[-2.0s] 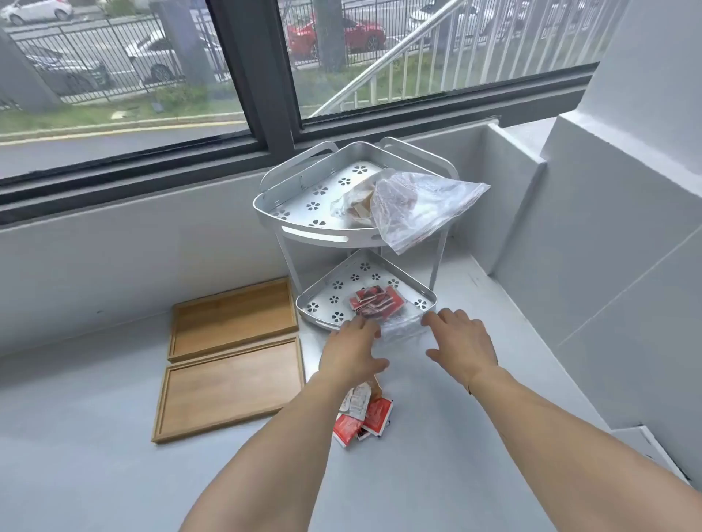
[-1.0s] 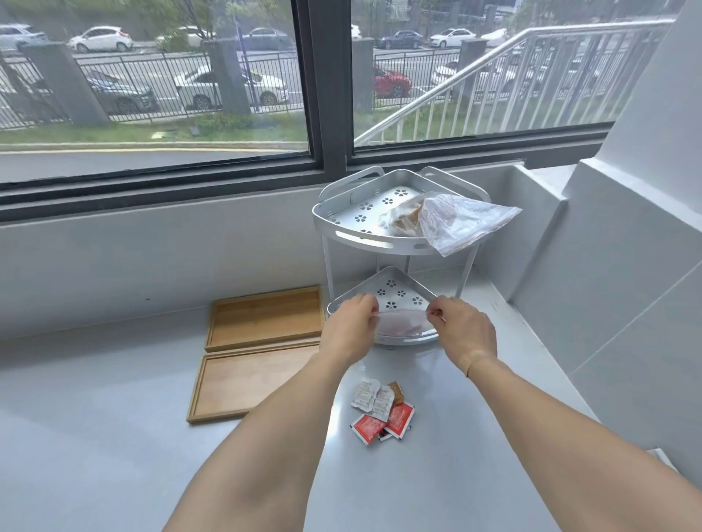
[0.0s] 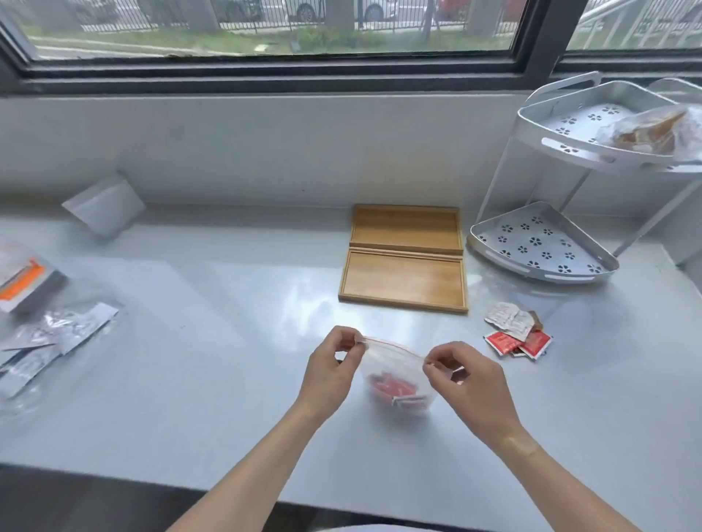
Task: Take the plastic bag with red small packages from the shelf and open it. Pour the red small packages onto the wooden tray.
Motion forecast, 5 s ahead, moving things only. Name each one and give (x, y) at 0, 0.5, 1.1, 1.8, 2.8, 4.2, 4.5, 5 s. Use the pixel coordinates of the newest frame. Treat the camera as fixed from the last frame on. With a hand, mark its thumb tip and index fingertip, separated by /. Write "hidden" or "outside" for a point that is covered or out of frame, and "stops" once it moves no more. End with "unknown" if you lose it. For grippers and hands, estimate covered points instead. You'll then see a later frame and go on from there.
clear zip bag for red packets: (395, 375) (401, 367) (424, 375) (426, 380) (419, 361) (386, 256) (390, 254) (387, 247)
bunch of red and black packets: (397, 392) (405, 384) hidden hidden (407, 370) (348, 274) (358, 267) (374, 264)
left hand: (362, 345)/(364, 345) (408, 340)/(404, 362) (426, 372)/(414, 379) (421, 374)/(413, 382) (388, 342)/(381, 352) (336, 262)/(336, 267) (351, 247)/(348, 251) (364, 218)/(360, 222)
right hand: (430, 371)/(428, 368) (435, 371)/(431, 376) (419, 352)/(423, 367) (429, 374)/(432, 384) (465, 340)/(469, 334) (431, 264)/(432, 263) (426, 273)/(427, 273) (413, 282)/(416, 279)

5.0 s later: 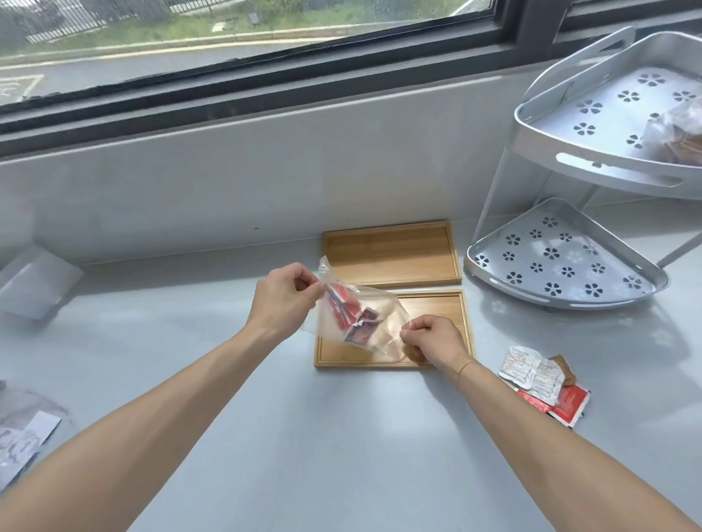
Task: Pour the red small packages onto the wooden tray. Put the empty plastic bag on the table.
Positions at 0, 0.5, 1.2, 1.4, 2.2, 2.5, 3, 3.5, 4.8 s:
clear zip bag for red packets: (360, 314) (345, 305) (336, 294) (335, 294) (442, 337) (567, 386) outside outside outside
bunch of red and black packets: (353, 314) (365, 319) (371, 327) (372, 326) (384, 327) stops
left hand: (322, 283)/(317, 292) (316, 261)/(311, 269) (312, 248)/(307, 253) (307, 245)/(302, 250) (398, 336)/(383, 333) (546, 382)/(538, 367) outside outside outside/(698, 229)
right hand: (402, 339)/(405, 337) (386, 328)/(394, 321) (370, 320)/(375, 310) (367, 323)/(370, 311) (520, 361)/(523, 368) outside outside outside outside

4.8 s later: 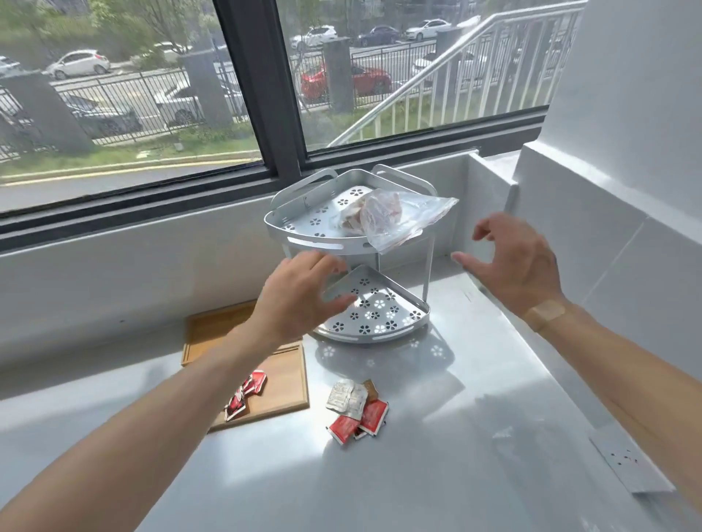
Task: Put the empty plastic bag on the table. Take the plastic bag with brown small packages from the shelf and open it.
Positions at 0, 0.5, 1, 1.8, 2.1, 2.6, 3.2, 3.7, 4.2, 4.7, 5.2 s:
clear zip bag for brown packets: (393, 216) (397, 218) (348, 197) (209, 407) (217, 474) (218, 489) (207, 508) (212, 513) (219, 510) (218, 507) (222, 486)
bunch of brown and white packets: (362, 215) (354, 214) (344, 213) (194, 428) (207, 491) (209, 506) outside outside (204, 525) (206, 518) (203, 505)
left hand: (354, 296)/(340, 270) (383, 237)/(380, 218) (287, 151)/(286, 153) (99, 406)/(98, 406) (127, 472)/(129, 473) (148, 475)/(141, 484) (152, 517)/outside (165, 521)/outside (162, 518)/outside (126, 507)/(115, 524) (135, 489)/(122, 510)
right hand: (457, 259)/(477, 240) (437, 208)/(433, 206) (375, 145)/(373, 147) (175, 400)/(166, 401) (195, 482)/(181, 484) (190, 516)/(184, 516) (141, 517)/(142, 521) (145, 509)/(158, 523) (167, 514)/(165, 530) (206, 495)/(216, 498) (200, 454)/(203, 446)

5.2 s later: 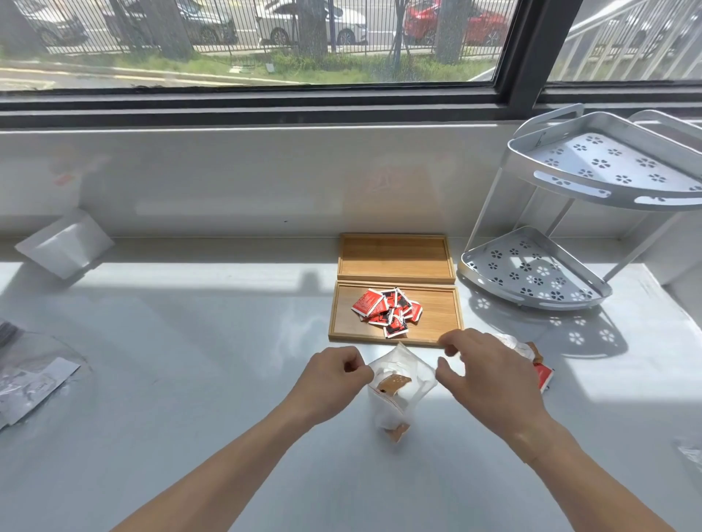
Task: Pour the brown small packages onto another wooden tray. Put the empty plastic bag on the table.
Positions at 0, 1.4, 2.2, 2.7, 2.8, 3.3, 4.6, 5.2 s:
clear zip bag for brown packets: (399, 393) (369, 250) (387, 217) (387, 203) (386, 200) (377, 189) (490, 291) outside
bunch of brown and white packets: (394, 404) (347, 292) (370, 238) (381, 247) (381, 247) (392, 250) stops
left hand: (365, 371)/(358, 385) (327, 286)/(331, 290) (359, 206)/(360, 210) (367, 181)/(365, 184) (366, 177)/(364, 179) (356, 164)/(357, 166) (435, 278)/(418, 269) (634, 382)/(627, 384)
right hand: (438, 360)/(438, 354) (406, 252)/(408, 254) (410, 253)/(409, 253) (403, 243)/(401, 242) (402, 241)/(399, 240) (394, 234)/(392, 232) (504, 304)/(520, 302) outside

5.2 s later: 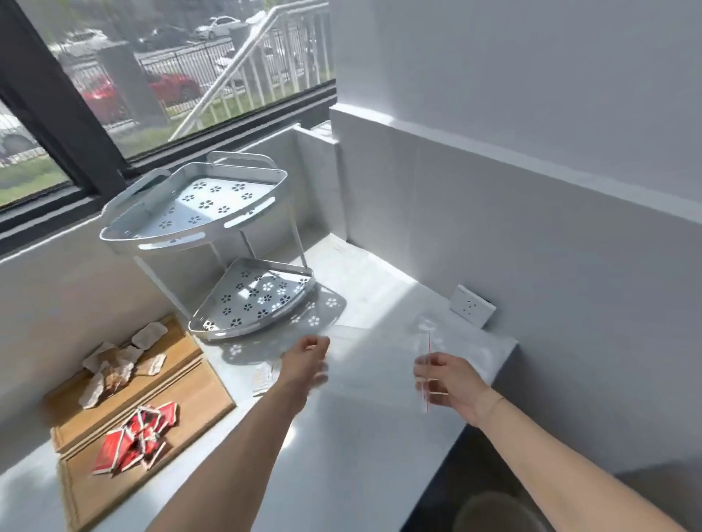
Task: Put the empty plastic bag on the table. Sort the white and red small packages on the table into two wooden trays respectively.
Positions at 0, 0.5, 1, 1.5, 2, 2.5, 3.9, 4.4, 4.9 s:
clear zip bag for brown packets: (375, 367) (419, 396) (421, 393) (403, 392) stops
small white packets: (263, 378) (263, 378) (263, 378) (263, 378) (263, 378) (263, 378) (271, 378) (200, 425) (101, 462)
small brown and white packet: hidden (287, 360) (287, 360) (287, 360) (287, 360) (287, 360) (293, 357) (243, 390) (154, 415)
left hand: (327, 340)/(325, 345) (371, 359)/(375, 359) (377, 361)/(378, 361) (344, 369)/(342, 365) (261, 400)/(254, 395) (255, 382)/(255, 358) (269, 385)/(257, 377) (201, 438)/(196, 426) (95, 471)/(97, 458)
right hand: (413, 371)/(414, 366) (459, 421)/(458, 433) (457, 409)/(473, 442) (437, 384)/(455, 391) (322, 365)/(319, 358) (284, 353)/(271, 348) (294, 355)/(296, 352) (244, 390)/(246, 385) (159, 414)/(158, 410)

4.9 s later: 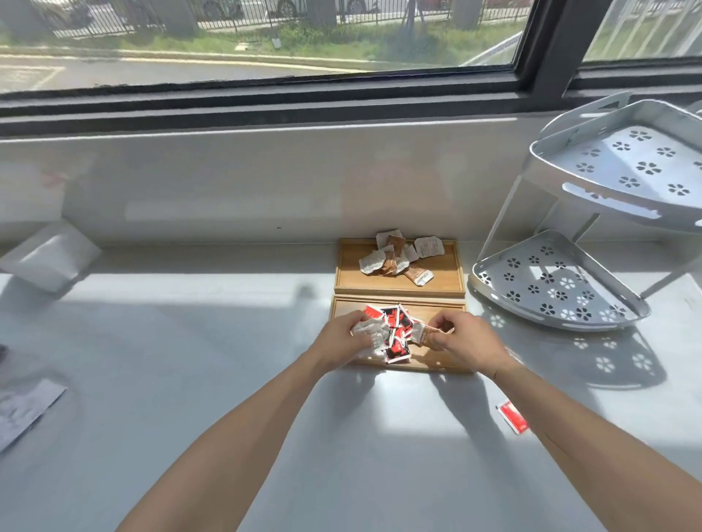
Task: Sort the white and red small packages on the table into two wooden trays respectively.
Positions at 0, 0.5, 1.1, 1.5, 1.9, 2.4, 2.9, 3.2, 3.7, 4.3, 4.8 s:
small white packets: (372, 333) (361, 269) (365, 267) (360, 269) stops
small brown and white packet: (423, 332) (425, 276) stops
small red packets with white edges: (512, 417) (512, 417) (512, 417) (512, 417) (512, 417) (512, 417) (529, 407) (533, 408) (553, 411) (511, 425) (392, 396)
small red packet with white edges: (555, 415) (555, 415) (555, 415) (555, 415) (555, 415) (555, 415) (557, 415) (573, 425) (604, 436) (568, 429) (463, 392)
left hand: (368, 339)/(371, 329) (355, 274)/(359, 267) (356, 273)/(356, 254) (391, 302)/(386, 279) (471, 373)/(465, 349) (528, 426)/(505, 401) (527, 416)/(517, 399) (533, 425)/(531, 400) (556, 418)/(543, 401) (502, 430)/(499, 418) (404, 409)/(387, 396)
right hand: (428, 336)/(430, 332) (432, 274)/(431, 270) (430, 274)/(432, 264) (467, 319)/(469, 306) (568, 400)/(567, 379) (568, 415)/(548, 385) (566, 414)/(559, 394) (583, 427)/(586, 415) (621, 443)/(611, 426) (582, 434)/(574, 419) (469, 391)/(462, 381)

